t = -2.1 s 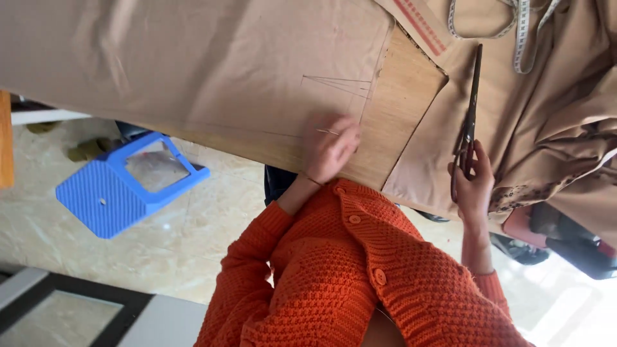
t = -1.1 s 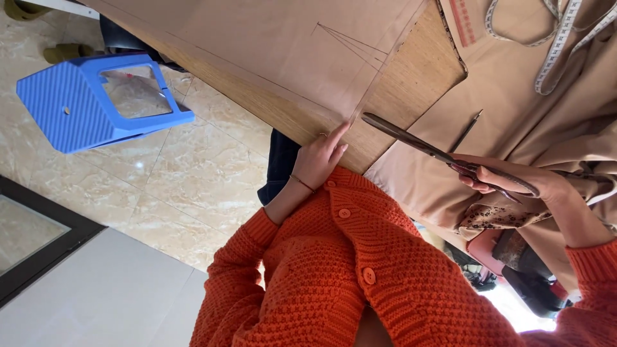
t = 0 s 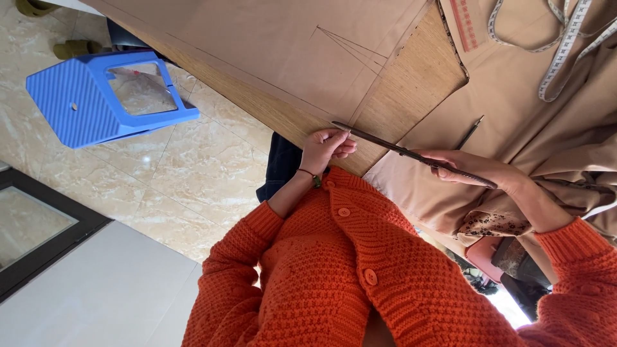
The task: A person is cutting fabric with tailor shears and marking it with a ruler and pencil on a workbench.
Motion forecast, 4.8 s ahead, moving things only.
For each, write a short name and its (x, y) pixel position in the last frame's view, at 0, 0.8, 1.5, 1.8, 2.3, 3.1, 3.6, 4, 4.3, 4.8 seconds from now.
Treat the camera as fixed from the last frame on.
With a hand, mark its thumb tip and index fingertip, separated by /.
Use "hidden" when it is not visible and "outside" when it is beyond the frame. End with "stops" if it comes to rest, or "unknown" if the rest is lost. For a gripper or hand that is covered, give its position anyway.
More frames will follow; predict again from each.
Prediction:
large metal tailor shears: (410, 154) (405, 154) (406, 156) (424, 172) (430, 140) stops
cut beige fabric panel with dart markings: (270, 39) (270, 39) (270, 39) (270, 39) (270, 39) outside outside outside outside outside
clear ruler with red markings: (464, 24) (464, 24) (464, 24) (464, 24) (464, 24) (464, 24) (464, 24) (464, 24) outside outside
black pencil: (469, 133) (469, 133) (469, 133) (469, 133) (469, 133) (469, 133) (465, 121) outside outside outside
left hand: (347, 133)/(351, 136) (348, 133)/(350, 134) (347, 136)/(349, 137) (312, 156)/(317, 155) (177, 88)/(181, 87) outside outside (339, 27)/outside outside outside
right hand: (438, 174)/(412, 153) (417, 173)/(404, 152) (417, 180)/(408, 156) (433, 203)/(429, 169) (420, 175)/(447, 154) (301, 124)/(331, 100) (456, 138)/(467, 132) (463, 13)/outside outside (377, 14)/outside

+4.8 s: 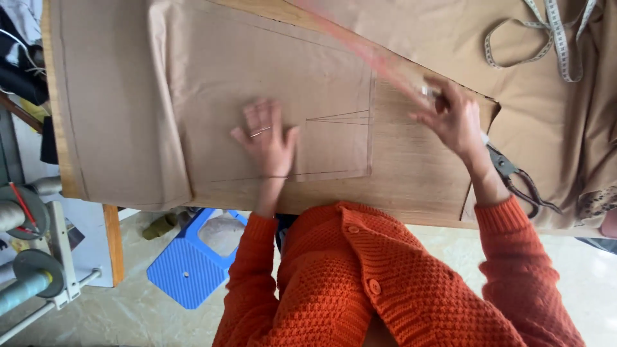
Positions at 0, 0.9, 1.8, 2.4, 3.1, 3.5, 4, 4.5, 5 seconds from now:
cut beige fabric panel with dart markings: (202, 101) (190, 95) stops
clear ruler with red markings: (352, 43) (236, 102) (342, 68) (274, 137) (299, 137) stops
black pencil: (432, 93) (339, 182) (354, 190) (355, 171) (373, 161) stops
left hand: (297, 128)/(273, 100) (280, 163)/(274, 130) (284, 139)/(287, 123) (295, 153)/(302, 156) (289, 158)/(276, 134) (293, 161)/(282, 137) (320, 187)/(320, 173) (305, 165)/(291, 138) (306, 166)/(292, 137)
right hand: (413, 112)/(429, 81) (326, 186)/(333, 159) (337, 180)/(350, 153) (350, 171)/(352, 151) (365, 162)/(371, 143) (365, 165)/(383, 148) stops

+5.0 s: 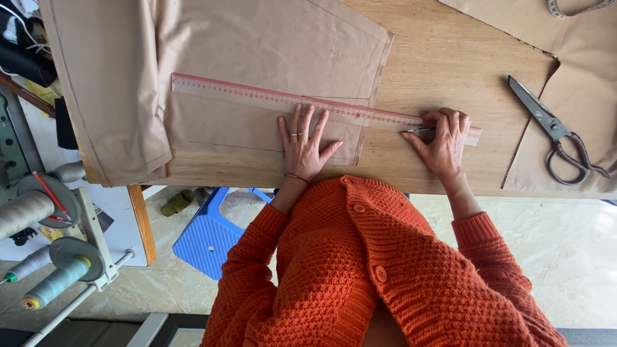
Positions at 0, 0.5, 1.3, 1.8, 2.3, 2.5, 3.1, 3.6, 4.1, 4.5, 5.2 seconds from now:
black pencil: (418, 130) (420, 130) (343, 90) (329, 89) (324, 86) (333, 82) (350, 94) (391, 50) (321, 84) (398, 105) (356, 22)
left hand: (342, 141)/(328, 111) (341, 141)/(327, 111) (345, 139)/(329, 109) (347, 147)/(337, 112) (346, 146)/(337, 112) (346, 147)/(339, 113) (349, 145)/(342, 111) (351, 145)/(341, 109) (346, 145)/(341, 110) (347, 145)/(341, 110) (344, 137)/(328, 108)
right hand: (403, 136)/(427, 119) (403, 135)/(428, 118) (352, 100)/(337, 84) (321, 90)/(314, 92) (317, 87)/(312, 88) (326, 82)/(322, 91) (341, 102)/(345, 101) (390, 56)/(379, 61) (311, 86)/(317, 91) (394, 105)/(394, 103) (351, 29)/(350, 16)

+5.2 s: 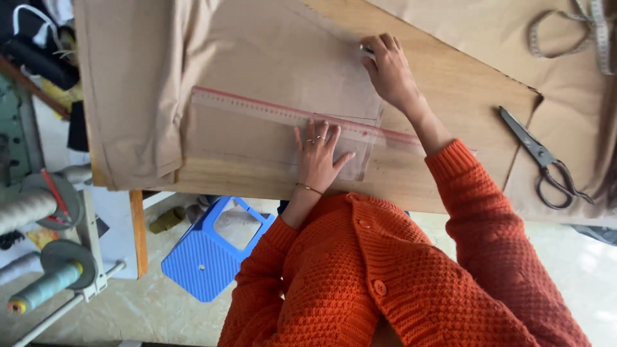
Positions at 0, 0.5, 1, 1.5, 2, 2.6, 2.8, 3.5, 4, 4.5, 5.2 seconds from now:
cut beige fabric panel with dart markings: (224, 82) (211, 87) (211, 88) (210, 86) (207, 84) (208, 84) (207, 84) (211, 80) (226, 85) (259, 105) (321, 94)
clear ruler with red markings: (334, 125) (328, 124) (394, 135) (394, 135) (394, 135) (394, 135) (394, 135) (394, 135) (339, 131) (445, 76) (408, 104)
black pencil: (367, 52) (332, 76) (323, 145) (351, 88) (322, 84) (383, 90) (341, 81) (443, 96) (406, 152) (477, 188) (438, 206)
left hand: (351, 154)/(337, 126) (323, 128)/(303, 97) (318, 112)/(326, 101) (313, 129)/(319, 121) (326, 165)/(337, 128) (324, 170)/(334, 131) (325, 169)/(334, 131) (328, 159)/(338, 131) (334, 95)/(327, 61) (357, 160)/(338, 123) (370, 121)/(373, 82)
right hand: (363, 57)/(363, 46) (329, 91)/(329, 86) (317, 151)/(318, 146) (355, 69)/(342, 89) (314, 81)/(320, 93) (371, 92)/(374, 99) (334, 79)/(335, 85) (433, 86)/(420, 97) (393, 157)/(408, 149) (456, 184)/(463, 182) (402, 220)/(421, 206)

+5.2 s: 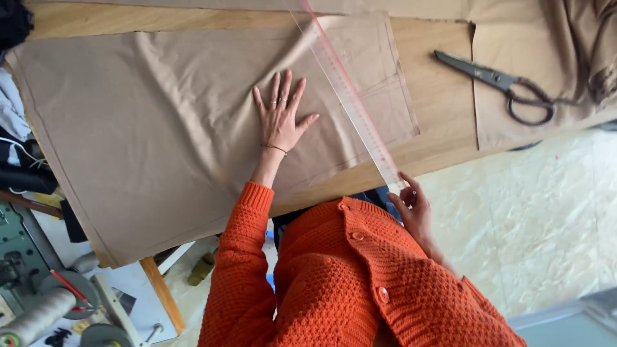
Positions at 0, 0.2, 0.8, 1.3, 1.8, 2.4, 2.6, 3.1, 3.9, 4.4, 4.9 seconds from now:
cut beige fabric panel with dart markings: (212, 125) (203, 124) (184, 120) (184, 120) (184, 120) (184, 120) (184, 120) (184, 120) (180, 135) (206, 133) (203, 143)
clear ruler with red markings: (342, 87) (323, 92) (328, 129) (328, 128) (325, 133) (334, 176) (329, 171) (322, 168) (332, 97) outside (397, 37)
black pencil: (414, 171) (405, 180) (379, 206) (360, 111) (396, 101) (371, 86) (374, 89) (367, 88) (393, 202) (382, 133) (368, 50)
left hand: (317, 116)/(304, 80) (309, 118)/(298, 82) (345, 139)/(334, 97) (345, 139)/(331, 100) (345, 136)/(333, 100) (342, 129)/(330, 99) (342, 124)/(331, 96) (345, 124)/(339, 103) (350, 119)/(351, 102) (210, 71)/(203, 40) (163, 72)/(160, 63)
right hand: (388, 196)/(402, 176) (369, 203)/(381, 183) (371, 199)/(376, 190) (349, 106)/(350, 106) (388, 91)/(378, 101) (373, 73)/(353, 84) (373, 74)/(364, 90) (354, 86)/(355, 93) (383, 194)/(388, 189) (429, 80)/(450, 60) (372, 55)/(361, 42)

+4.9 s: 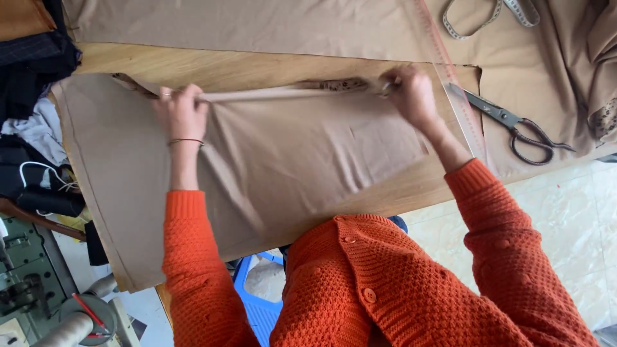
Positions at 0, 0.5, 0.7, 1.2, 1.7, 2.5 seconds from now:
cut beige fabric panel with dart markings: (241, 169) (258, 131) (249, 146) (244, 154) stops
clear ruler with red markings: (443, 67) (443, 67) (443, 67) (438, 121) (318, 169) (342, 192)
black pencil: (389, 87) (368, 173) (432, 162) (438, 196) (443, 226) (472, 232)
left hand: (200, 103)/(199, 95) (143, 203)/(134, 201) (192, 214)/(170, 194) (327, 178)/(309, 146) (300, 182)/(271, 162) (305, 180)/(289, 160)
right hand: (393, 91)/(383, 80) (370, 165)/(357, 151) (416, 161)/(421, 141) (460, 152)/(472, 140) (417, 221)/(425, 202) (454, 218)/(468, 230)

